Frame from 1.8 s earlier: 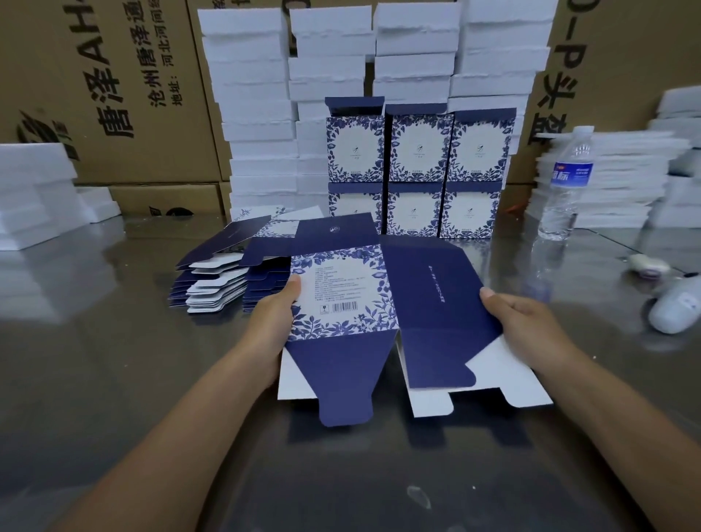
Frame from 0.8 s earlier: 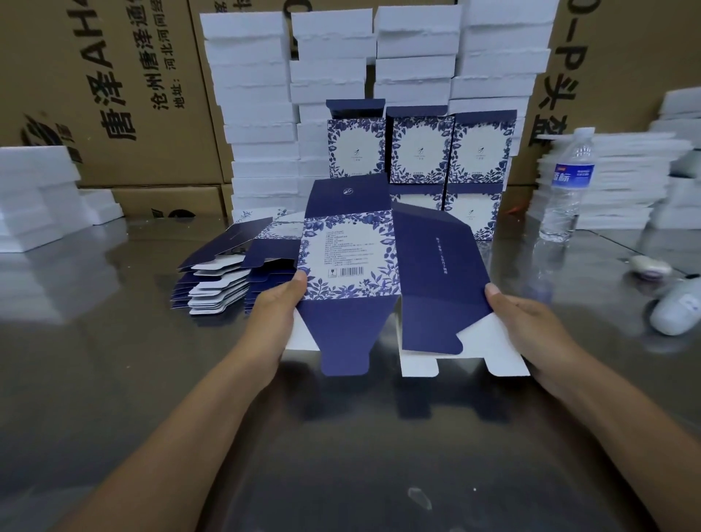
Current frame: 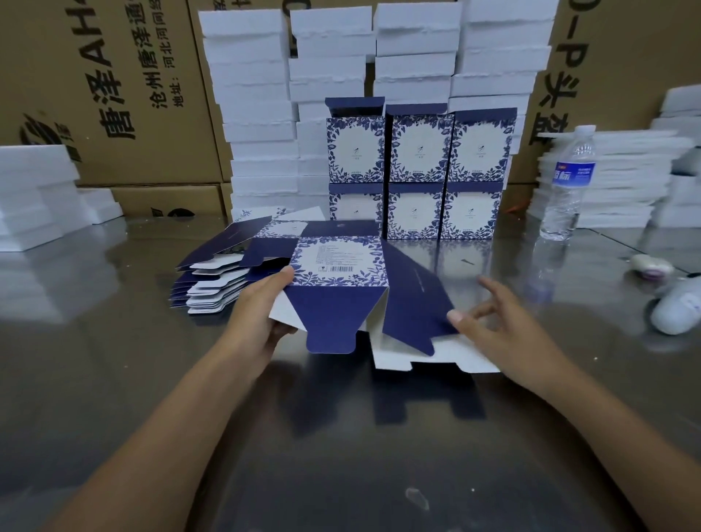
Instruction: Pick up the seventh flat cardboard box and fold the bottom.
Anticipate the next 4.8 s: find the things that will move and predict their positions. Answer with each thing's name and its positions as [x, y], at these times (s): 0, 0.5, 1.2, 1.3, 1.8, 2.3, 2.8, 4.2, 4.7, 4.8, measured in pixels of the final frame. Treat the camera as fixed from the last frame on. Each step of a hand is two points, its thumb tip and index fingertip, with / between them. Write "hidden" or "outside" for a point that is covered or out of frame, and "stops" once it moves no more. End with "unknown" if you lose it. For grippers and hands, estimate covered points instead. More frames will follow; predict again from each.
navy and white floral cardboard box: [367, 291] [410, 289] [399, 277] [400, 278] [404, 277] [394, 275] [401, 267] [416, 248] stops
left hand: [298, 271]/[311, 279] [345, 323]/[360, 282] [368, 321]/[341, 264] [371, 320]/[338, 259] [378, 318]/[352, 244] [352, 296]/[315, 249] [355, 289]/[317, 245] [382, 300]/[385, 334] [395, 312]/[384, 336] [398, 309]/[388, 338]
right hand: [448, 308]/[462, 280] [436, 323]/[460, 261] [457, 291]/[445, 319] [460, 291]/[457, 329] [461, 280]/[447, 327] [460, 287]/[435, 284] [443, 292]/[439, 343] [440, 298]/[462, 329] [419, 311]/[446, 343] [422, 308]/[451, 338]

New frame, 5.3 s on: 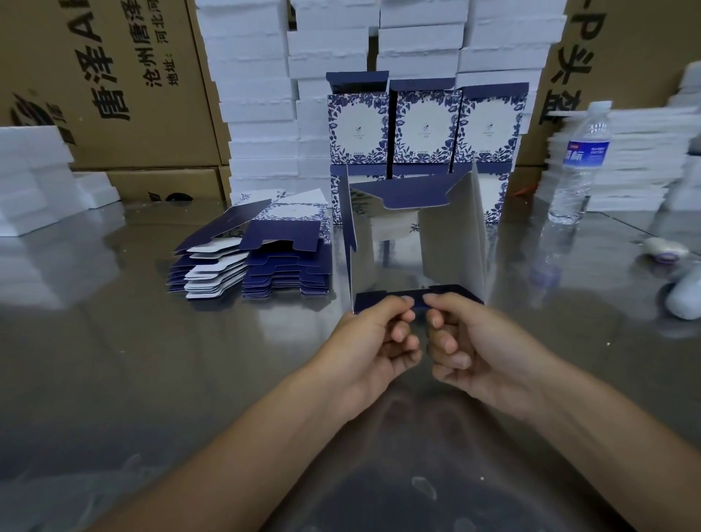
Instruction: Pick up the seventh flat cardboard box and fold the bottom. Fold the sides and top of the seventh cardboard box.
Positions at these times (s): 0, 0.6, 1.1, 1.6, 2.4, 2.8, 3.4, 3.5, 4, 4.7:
navy and white floral cardboard box: [416, 241] [418, 243] [394, 241] [410, 252] [394, 280] [419, 280] [416, 277] [416, 278] [414, 277] [410, 275]
left hand: [414, 301]/[410, 321] [419, 303]/[421, 323] [403, 293]/[397, 313] [363, 279]/[334, 241] [388, 246]/[357, 230] [401, 261]/[377, 248] [395, 258]/[375, 249] [394, 259]/[374, 250] [398, 257]/[375, 250] [388, 255]/[370, 247]
right hand: [418, 295]/[439, 327] [410, 295]/[424, 328] [436, 272]/[449, 296] [447, 292]/[467, 212] [452, 275]/[466, 283] [466, 262]/[490, 298] [460, 283]/[495, 324] [454, 293]/[485, 328] [443, 301]/[480, 339] [437, 314]/[476, 347]

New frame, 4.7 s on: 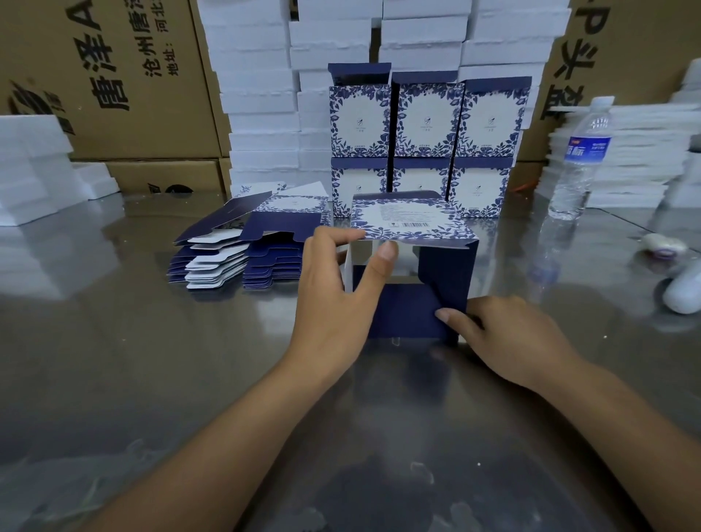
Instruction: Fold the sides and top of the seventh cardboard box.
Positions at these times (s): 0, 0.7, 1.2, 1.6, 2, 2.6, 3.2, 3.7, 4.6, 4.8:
navy and white floral cardboard box: [411, 267] [395, 265] [429, 276] [444, 286] [434, 287] [432, 284] [436, 282] stops
left hand: [389, 244]/[371, 237] [350, 221]/[349, 227] [399, 236]/[393, 230] [410, 271]/[384, 245] [379, 252]/[353, 287] [383, 260]/[356, 285] [390, 275]/[361, 298] [390, 297]/[354, 322] [385, 317]/[357, 335] [385, 328]/[369, 332]
right hand: [436, 306]/[475, 338] [428, 310]/[472, 335] [453, 258]/[453, 233] [496, 226]/[481, 231] [487, 242]/[470, 236] [474, 238]/[459, 233] [477, 239]/[458, 234] [489, 240]/[460, 235] [495, 236]/[465, 230] [497, 237]/[465, 232]

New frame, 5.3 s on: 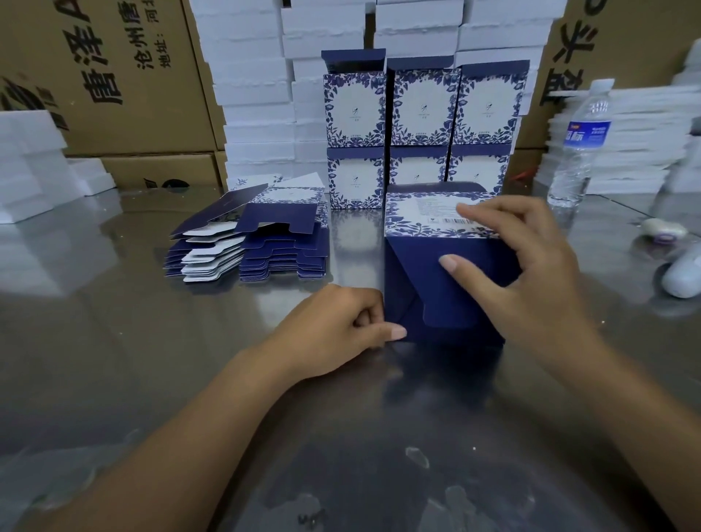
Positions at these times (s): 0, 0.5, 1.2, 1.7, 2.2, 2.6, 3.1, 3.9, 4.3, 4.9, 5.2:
navy and white floral cardboard box: [447, 269] [421, 286] [421, 281] [421, 278] [422, 273] [422, 272] [417, 269] [417, 268] [423, 269] [413, 260] [393, 249]
left hand: [405, 331]/[373, 333] [409, 255]/[405, 242] [404, 247]/[400, 252] [388, 245]/[384, 255] [377, 239]/[380, 234] [372, 235]/[377, 239] [363, 228]/[373, 235] [396, 279]/[365, 203] [394, 267]/[368, 196] [350, 225]/[336, 176] [314, 213]/[323, 212]
right hand: [446, 254]/[453, 214] [436, 249]/[430, 236] [442, 244]/[442, 237] [448, 244]/[451, 225] [455, 236]/[455, 228] [463, 230]/[460, 224] [479, 224]/[460, 218] [418, 283]/[454, 223] [432, 266]/[471, 212] [482, 218]/[491, 193] [458, 241]/[464, 212]

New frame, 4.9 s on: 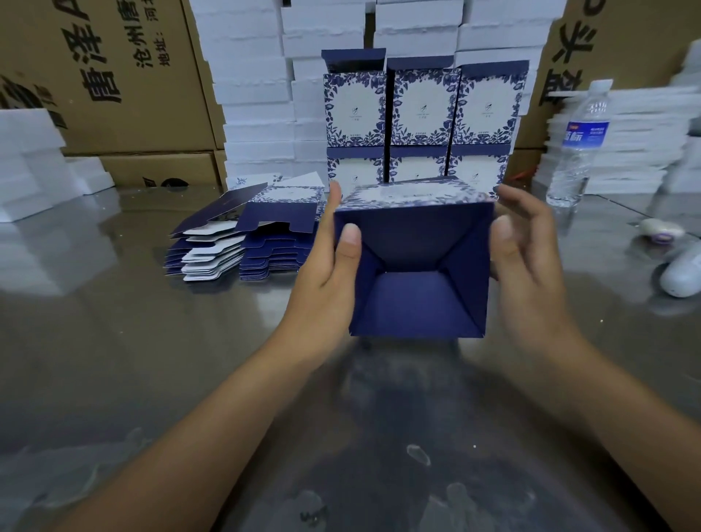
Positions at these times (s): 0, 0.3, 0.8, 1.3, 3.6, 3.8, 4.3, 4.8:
navy and white floral cardboard box: [414, 259] [394, 248] [390, 227] [437, 213] [410, 211] [373, 191] [363, 224] [396, 269]
left hand: [352, 224]/[337, 175] [315, 212]/[324, 211] [311, 230]/[343, 226] [301, 217]/[303, 215] [408, 298]/[372, 183] [404, 291]/[346, 155] [415, 272]/[327, 141] [381, 226]/[389, 236]
right hand: [483, 217]/[492, 192] [458, 240]/[465, 211] [485, 219]/[448, 245] [511, 200]/[528, 215] [390, 254]/[394, 253] [367, 188]/[364, 184] [411, 217]/[412, 158] [398, 228]/[400, 243]

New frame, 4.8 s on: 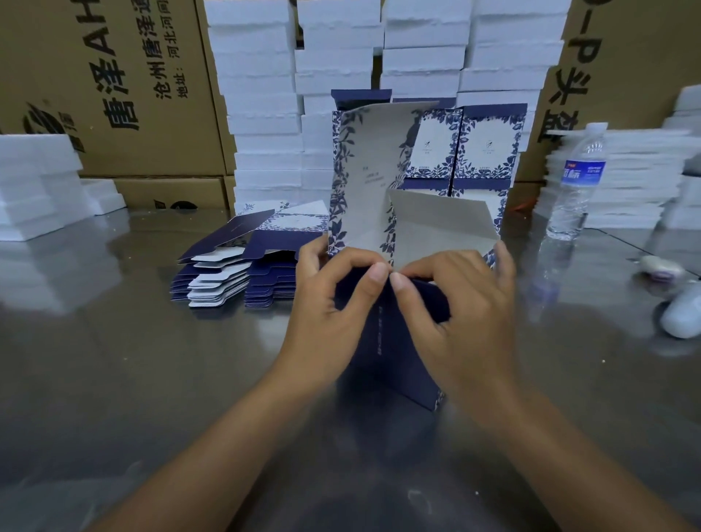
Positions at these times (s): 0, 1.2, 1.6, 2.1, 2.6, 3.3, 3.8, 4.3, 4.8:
navy and white floral cardboard box: [400, 307] [400, 314] [402, 315] [387, 316] [394, 323] [413, 339] [424, 346] [436, 351] [440, 352]
left hand: [386, 265]/[393, 275] [345, 249]/[357, 262] [336, 247]/[351, 258] [304, 236]/[320, 246] [327, 245]/[336, 227] [346, 260]/[359, 231] [359, 263]/[374, 233] [365, 267]/[382, 238] [366, 269]/[383, 240]
right hand: [402, 269]/[403, 282] [441, 262]/[442, 300] [455, 258]/[454, 297] [510, 233]/[504, 226] [450, 255]/[438, 288] [463, 277]/[471, 299] [469, 272]/[463, 299] [469, 273]/[467, 279] [458, 254]/[467, 259]

